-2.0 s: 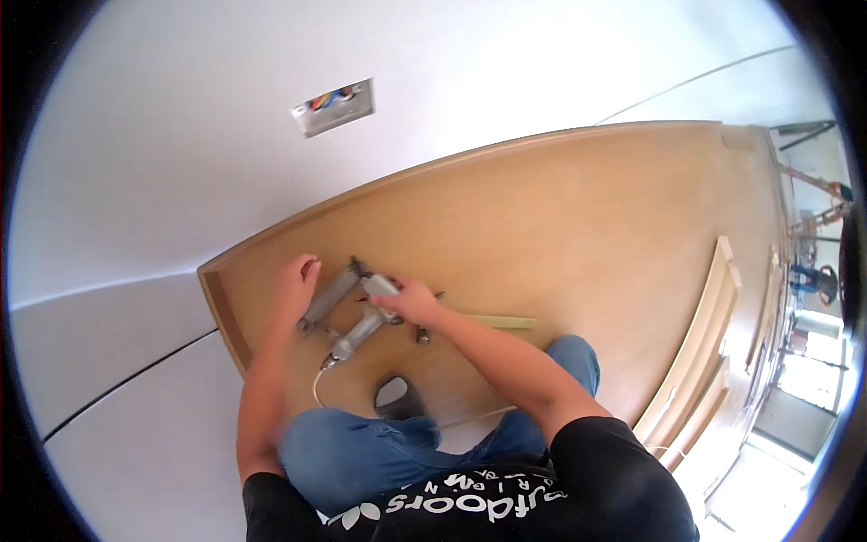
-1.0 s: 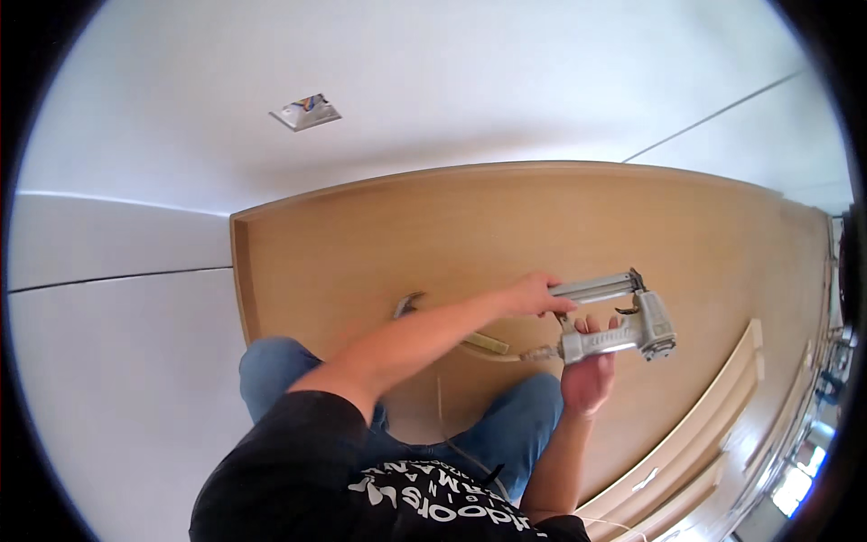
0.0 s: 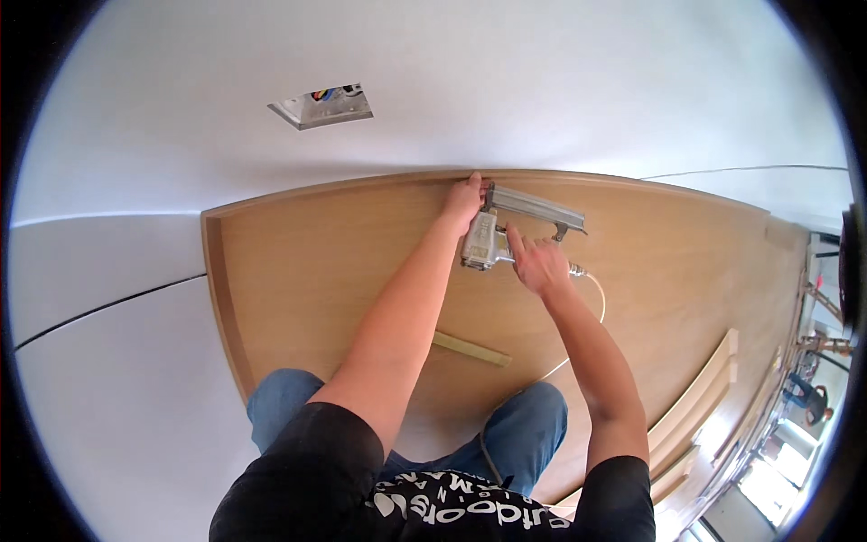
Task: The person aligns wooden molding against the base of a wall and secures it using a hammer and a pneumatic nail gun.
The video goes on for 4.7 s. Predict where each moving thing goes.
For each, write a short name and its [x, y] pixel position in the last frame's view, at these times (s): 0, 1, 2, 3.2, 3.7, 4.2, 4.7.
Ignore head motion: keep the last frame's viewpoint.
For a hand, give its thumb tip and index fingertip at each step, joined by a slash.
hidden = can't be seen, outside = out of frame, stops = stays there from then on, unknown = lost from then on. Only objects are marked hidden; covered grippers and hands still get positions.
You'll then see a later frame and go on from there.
silver pneumatic nail gun: [512, 232] [516, 263] [475, 226] [562, 385] [558, 381] stops
left hand: [476, 171]/[490, 185] [471, 171]/[478, 183] [443, 166]/[447, 187] [480, 171]/[467, 184] [457, 174]/[440, 185] [471, 163]/[457, 175] [477, 161]/[463, 178]
right hand: [519, 251]/[514, 226] [515, 300]/[526, 269] [492, 219]/[480, 218] [588, 388]/[577, 384] [586, 385]/[571, 383] [585, 382]/[570, 378] [584, 378]/[569, 375]

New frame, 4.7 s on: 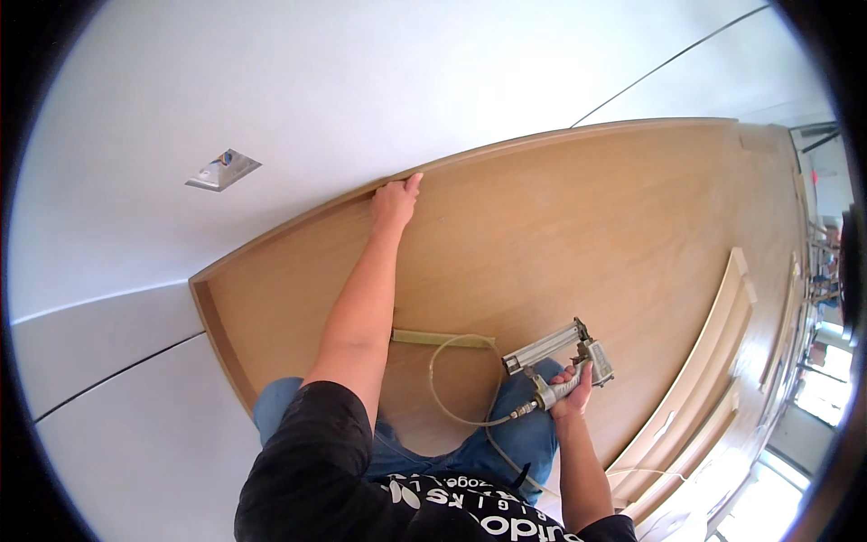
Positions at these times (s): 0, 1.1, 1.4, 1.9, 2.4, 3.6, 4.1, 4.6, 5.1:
silver pneumatic nail gun: [561, 367] [557, 352] [555, 342] [554, 351] [579, 379] [648, 308] [630, 294] [633, 284] [633, 284]
claw hammer with yellow handle: [431, 339] [413, 335] [346, 313] [181, 378] [284, 273] [373, 75] [357, 121] [490, 152] [513, 134]
left hand: [418, 176]/[411, 196] [391, 319]/[389, 306] [340, 302]/[341, 296] [187, 390]/[179, 385] [268, 313]/[267, 305] [336, 121]/[330, 94] [315, 182]/[295, 156] [460, 191]/[457, 177] [412, 165]/[407, 172]
right hand: [593, 363]/[577, 363] [587, 343]/[571, 346] [586, 334]/[568, 337] [590, 350]/[573, 345] [608, 393]/[596, 386] [636, 324]/[644, 295] [625, 304]/[630, 283] [563, 184]/[553, 153] [530, 157]/[519, 148]

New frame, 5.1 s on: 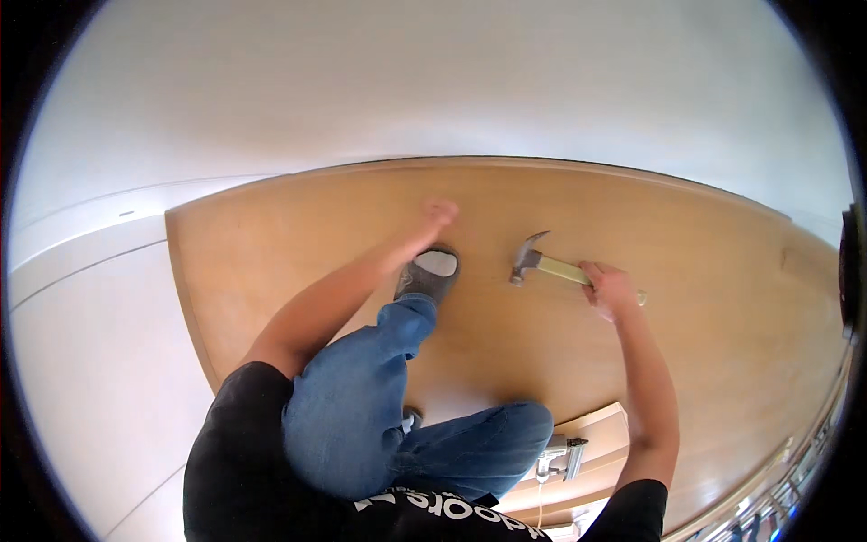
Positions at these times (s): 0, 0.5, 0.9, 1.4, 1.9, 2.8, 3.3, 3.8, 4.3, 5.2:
silver pneumatic nail gun: [559, 457] [559, 457] [559, 457] [559, 457] [561, 449] [539, 214] [529, 201] [529, 197] [537, 241] [494, 204]
claw hammer with yellow handle: [569, 272] [586, 252] stops
left hand: [458, 208]/[457, 205] [421, 159]/[427, 168] [492, 166]/[495, 180] [495, 151]/[499, 167] [490, 140]/[490, 157] [500, 147]/[509, 166] [500, 143]/[507, 162] [500, 141]/[510, 161] [502, 140]/[511, 157] [497, 154]/[497, 160]
right hand: [586, 285]/[584, 267] [586, 172]/[585, 174] [589, 168]/[588, 176] [598, 418]/[609, 417] [542, 457]/[558, 459] [553, 241]/[547, 220] [543, 228]/[531, 197] [542, 226]/[535, 200] [525, 286]/[537, 253] [509, 204]/[502, 202]

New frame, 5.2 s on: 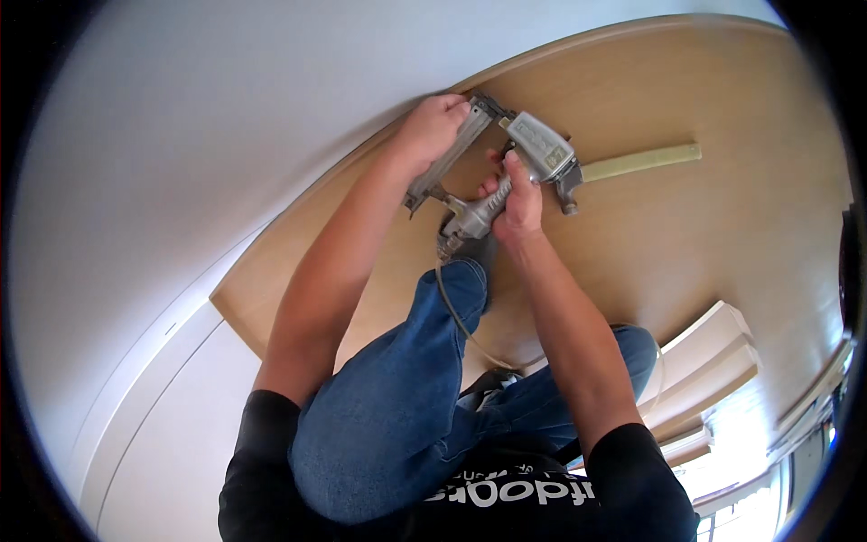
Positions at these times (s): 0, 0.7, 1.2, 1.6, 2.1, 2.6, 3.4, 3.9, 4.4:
silver pneumatic nail gun: [490, 168] [489, 163] [490, 167] [608, 244] [630, 322] [624, 329] [632, 341] [762, 429] hidden
claw hammer with yellow handle: [619, 165] [619, 165] [619, 165] [619, 165] [619, 165] [619, 165] [619, 165] [590, 136] [628, 120]
left hand: [467, 104]/[472, 109] [469, 104]/[478, 108] [460, 99]/[467, 99] [470, 92]/[463, 103] [457, 85]/[454, 99] [461, 84]/[458, 101] [449, 78]/[465, 96] [561, 158]/[564, 126] [551, 142]/[560, 132]
right hand: [511, 154]/[503, 154] [509, 154]/[499, 156] [502, 150]/[493, 149] [625, 227]/[613, 209] [648, 308]/[637, 293] [639, 313]/[627, 301] [640, 309]/[628, 299] [757, 410]/[750, 397] unknown

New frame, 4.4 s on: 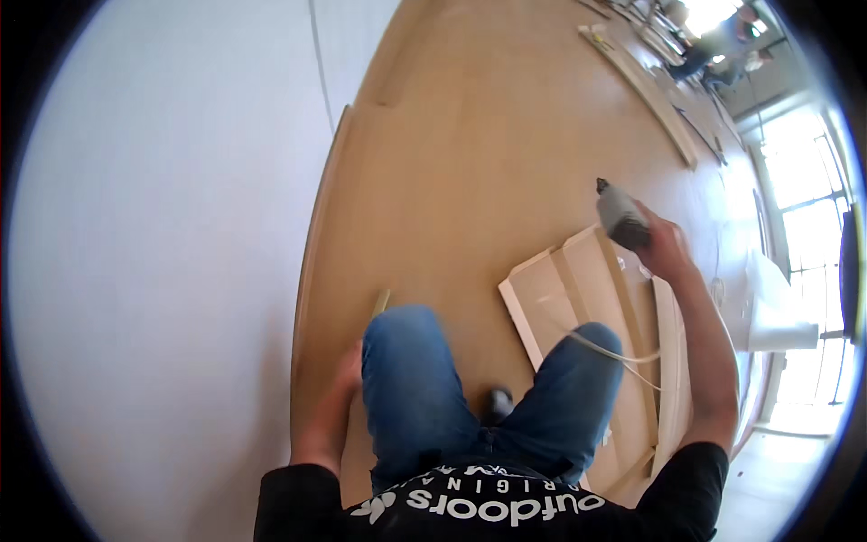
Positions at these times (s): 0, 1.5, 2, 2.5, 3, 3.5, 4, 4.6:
silver pneumatic nail gun: [622, 217] [502, 124] [508, 115] [517, 114] [517, 114] [517, 114] [517, 114] [521, 134]
claw hammer with yellow handle: [378, 308] [416, 201] [419, 198] [433, 191] [450, 107] [404, 109] [542, 191] [539, 175]
left hand: [370, 352]/[369, 344] [410, 218]/[406, 211] [372, 205]/[369, 210] [378, 203]/[377, 208] [393, 213]/[391, 218] [389, 201]/[388, 204] [386, 203]/[386, 209] [383, 203]/[381, 209]
right hand: [634, 234]/[635, 199] [512, 169]/[493, 160] [520, 177]/[503, 155] [420, 223]/[414, 220] [446, 122]/[442, 100] [402, 124]/[394, 109] [530, 220]/[519, 210] [541, 176]/[521, 154]

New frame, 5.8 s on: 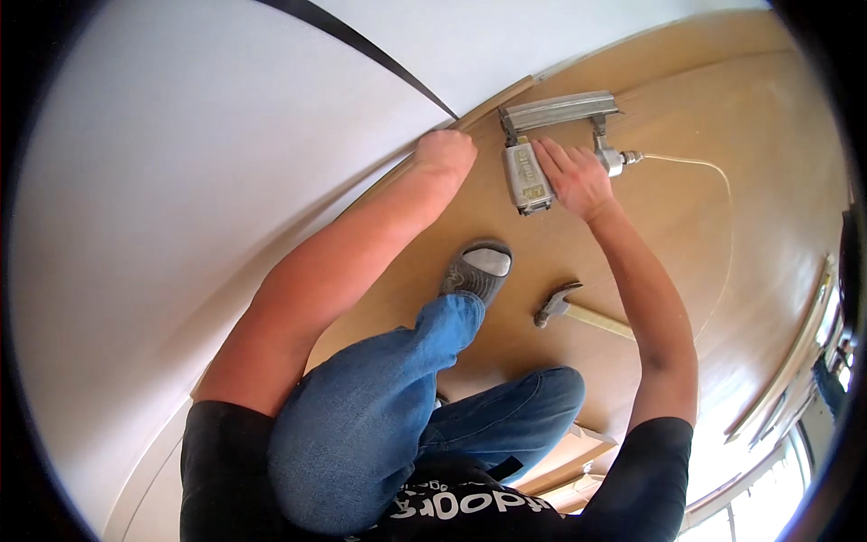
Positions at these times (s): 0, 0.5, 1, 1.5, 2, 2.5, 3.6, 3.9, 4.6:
silver pneumatic nail gun: [555, 145] [555, 145] [556, 148] [583, 213] [526, 174] [526, 171] [536, 186] [655, 315] [580, 456]
left hand: [451, 156]/[453, 158] [448, 156]/[450, 157] [447, 155]/[447, 157] [439, 153]/[440, 155] [434, 156]/[435, 158] [437, 155]/[436, 155] [429, 142]/[430, 144] [419, 135]/[414, 137] [429, 127]/[457, 104]
right hand: [551, 170]/[536, 142] [549, 169]/[535, 141] [550, 166]/[532, 138] [578, 199]/[570, 183] [534, 167]/[521, 161] [531, 166]/[524, 158] [529, 160]/[520, 151] [653, 298]/[638, 282] [585, 426]/[569, 408]

